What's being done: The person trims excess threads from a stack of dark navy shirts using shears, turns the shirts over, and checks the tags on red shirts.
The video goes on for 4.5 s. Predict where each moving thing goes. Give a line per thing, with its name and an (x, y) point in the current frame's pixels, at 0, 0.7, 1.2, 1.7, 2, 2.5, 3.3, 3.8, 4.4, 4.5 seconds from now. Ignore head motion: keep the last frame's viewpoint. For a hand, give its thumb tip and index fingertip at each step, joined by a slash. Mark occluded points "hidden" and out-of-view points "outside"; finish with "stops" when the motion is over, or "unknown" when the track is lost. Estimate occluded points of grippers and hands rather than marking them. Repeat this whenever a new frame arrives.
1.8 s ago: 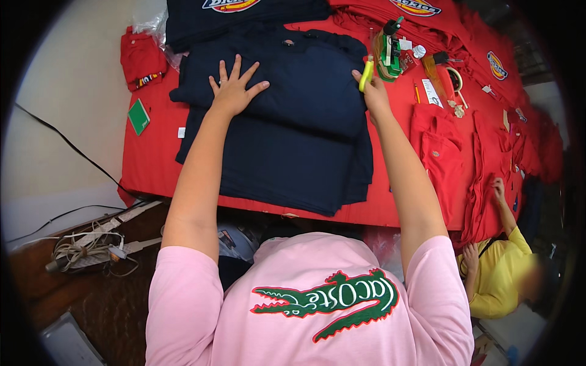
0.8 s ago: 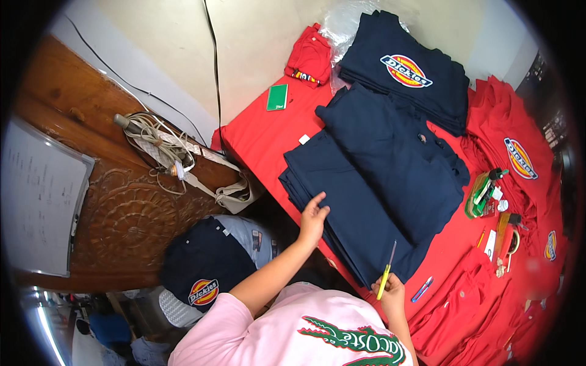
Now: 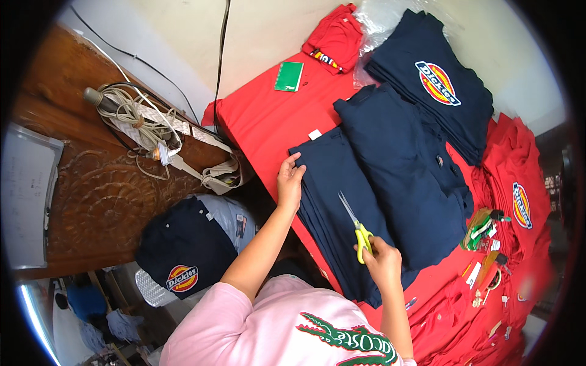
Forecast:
yellow-handled scissors: (358, 227) (340, 190) (338, 184) (333, 183) (336, 182) (400, 218) (376, 292) (460, 268) (404, 302) (402, 295)
navy shirt: (339, 206) (345, 209) (338, 208) (337, 208) (337, 208) (339, 209) (338, 214) (370, 209) (401, 181) (401, 181)
navy shirt: hidden hidden hidden hidden hidden hidden hidden (339, 239) (339, 239) (362, 242)
left hand: (305, 167)/(300, 154) (315, 164)/(307, 141) (311, 161)/(306, 140) (309, 160)/(304, 141) (309, 160)/(302, 140) (302, 156)/(297, 143) (291, 142)/(284, 148) (345, 77)/(344, 86) (332, 274)/(336, 271) (335, 275)/(336, 272)
right hand: (366, 250)/(370, 242) (344, 210)/(355, 205) (346, 201)/(353, 195) (341, 202)/(349, 194) (343, 200)/(351, 192) (380, 225)/(387, 230) (360, 298)/(368, 300) (436, 274)/(437, 269) (388, 307)/(385, 305) (386, 302)/(384, 300)

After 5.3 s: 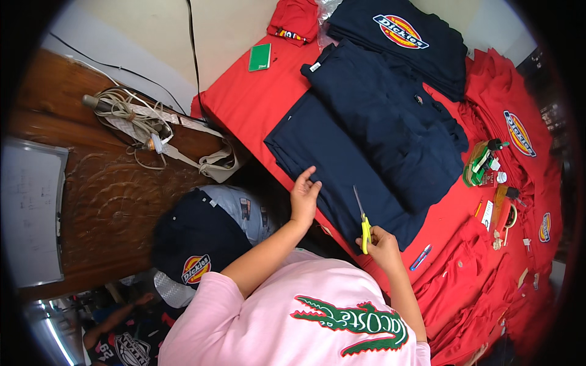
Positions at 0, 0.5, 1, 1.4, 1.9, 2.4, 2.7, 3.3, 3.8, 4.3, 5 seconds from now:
yellow-handled scissors: (364, 221) (340, 193) (338, 192) (334, 183) (330, 180) (325, 176) (321, 168) (317, 160) (311, 156) (310, 156) (382, 153)
navy shirt: (334, 174) (327, 161) (322, 159) (323, 155) (323, 151) (319, 147) (313, 142) (309, 138) (310, 136) (309, 134) (320, 154)
left hand: (321, 182)/(316, 168) (321, 181)/(313, 157) (319, 180)/(306, 153) (318, 172)/(305, 146) (312, 169)/(299, 143) (305, 163)/(290, 138) (303, 160)/(285, 133) (300, 155)/(285, 128) (296, 149)/(278, 122) (289, 142)/(275, 121) (276, 139)/(267, 127)
right hand: (361, 242)/(368, 238) (342, 212)/(359, 211) (342, 210)/(354, 209) (337, 203)/(352, 202) (333, 198)/(346, 198) (327, 193)/(341, 193) (323, 185)/(338, 187) (320, 177)/(333, 178) (314, 173)/(330, 174) (314, 173)/(327, 173) (366, 164)/(366, 175)

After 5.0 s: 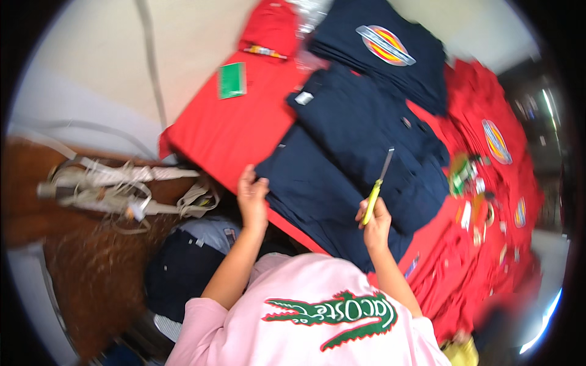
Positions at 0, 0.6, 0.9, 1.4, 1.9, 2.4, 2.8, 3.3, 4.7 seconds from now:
yellow-handled scissors: (377, 187) (356, 250) (368, 258) (361, 250) (442, 238) (428, 182) (402, 247) (377, 250) (404, 204)
navy shirt: (320, 201) (333, 213) (345, 222) (352, 225) (389, 219) (397, 166) (415, 194) (415, 194) (394, 156)
left hand: (263, 179)/(250, 166) (256, 159)/(253, 163) (238, 142)/(231, 147) (276, 152)/(272, 149) (268, 69)/(274, 79) (337, 93)/(342, 76) (335, 143)/(337, 112) (328, 229)/(352, 219) (347, 106)/(337, 82)
right hand: (362, 200)/(362, 209) (351, 267)/(359, 263) (356, 269)/(364, 267) (352, 263)/(363, 261) (422, 240)/(424, 235) (415, 181)/(422, 180) (389, 250)/(388, 251) (362, 266)/(366, 262) (388, 207)/(399, 214)

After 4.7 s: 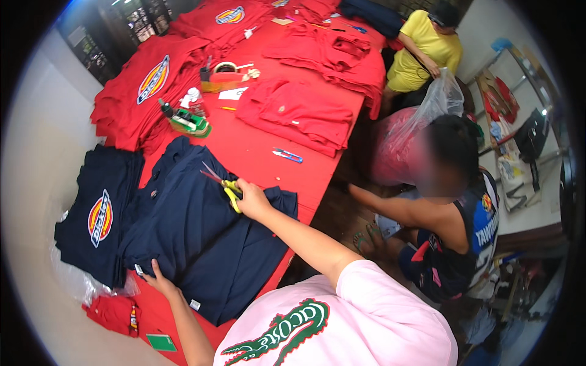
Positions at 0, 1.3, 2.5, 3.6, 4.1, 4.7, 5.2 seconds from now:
yellow-handled scissors: (225, 185) (287, 243) (277, 243) (181, 289) (192, 290) (233, 217) (279, 244)
navy shirt: (238, 261) (225, 267) (216, 269) (196, 285) (207, 276) (224, 262) (222, 269)
left hand: (152, 260)/(139, 264) (217, 295)/(207, 295) (177, 300)/(170, 298) (161, 310)/(148, 307) (163, 305)/(150, 302) (166, 310)/(159, 308) (165, 317)/(165, 323)
right hand: (232, 201)/(237, 187) (298, 258)/(299, 254) (292, 257)/(292, 248) (192, 288)/(185, 281) (208, 291)/(205, 287) (240, 242)/(248, 232) (296, 250)/(291, 243)

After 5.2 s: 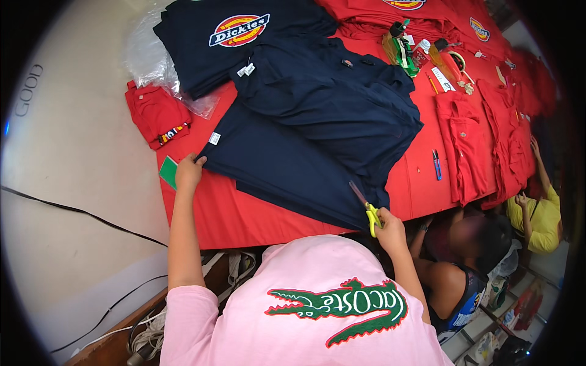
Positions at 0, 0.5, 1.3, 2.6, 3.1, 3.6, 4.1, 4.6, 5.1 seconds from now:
yellow-handled scissors: (368, 208) (455, 140) (412, 202) (336, 181) (310, 175) (310, 174) (298, 169) (292, 167) (426, 199)
navy shirt: (293, 169) (325, 104) stops
navy shirt: hidden (317, 175) (311, 178) (300, 176) (298, 177) (298, 179) (296, 178) (296, 174) (314, 183)
left hand: (204, 157)/(196, 161) (221, 98)/(221, 84) (287, 189)/(273, 166) (280, 181)/(273, 171) (284, 177)/(263, 158) (277, 172)/(258, 156) (274, 170)/(252, 153) (266, 169)/(243, 154) (237, 167)/(227, 161)
right hand: (373, 226)/(376, 217) (422, 147)/(428, 143) (397, 212)/(404, 207) (341, 202)/(350, 194) (322, 191)/(327, 176) (322, 186)/(327, 177) (312, 183)/(317, 174) (305, 181)/(314, 175) (408, 199)/(412, 202)

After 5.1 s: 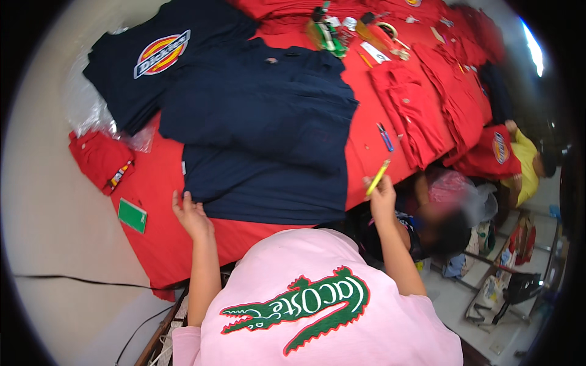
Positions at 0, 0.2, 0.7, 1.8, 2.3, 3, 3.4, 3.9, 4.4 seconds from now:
yellow-handled scissors: (381, 173) (340, 187) (361, 190) (331, 89) (367, 128) (320, 177) (353, 171) (315, 174) (296, 204)
navy shirt: (266, 188) (265, 189) (263, 191) (263, 107) (255, 110) stops
navy shirt: hidden hidden hidden (269, 189) (269, 189) (262, 184) (275, 181) (271, 183) (255, 179)
left hand: (186, 193)/(176, 190) (179, 188)/(171, 187) (175, 196)/(165, 194) (229, 73)/(220, 61) (182, 122)/(186, 113) (201, 201)/(195, 197) (252, 215)/(257, 205) (230, 207)/(222, 196) (180, 203)/(174, 190)
right hand: (361, 178)/(367, 180) (335, 201)/(347, 194) (342, 204)/(349, 199) (322, 87)/(332, 82) (356, 130)/(363, 114) (332, 192)/(332, 182) (349, 184)/(350, 183) (316, 193)/(320, 187) (310, 219)/(311, 200)

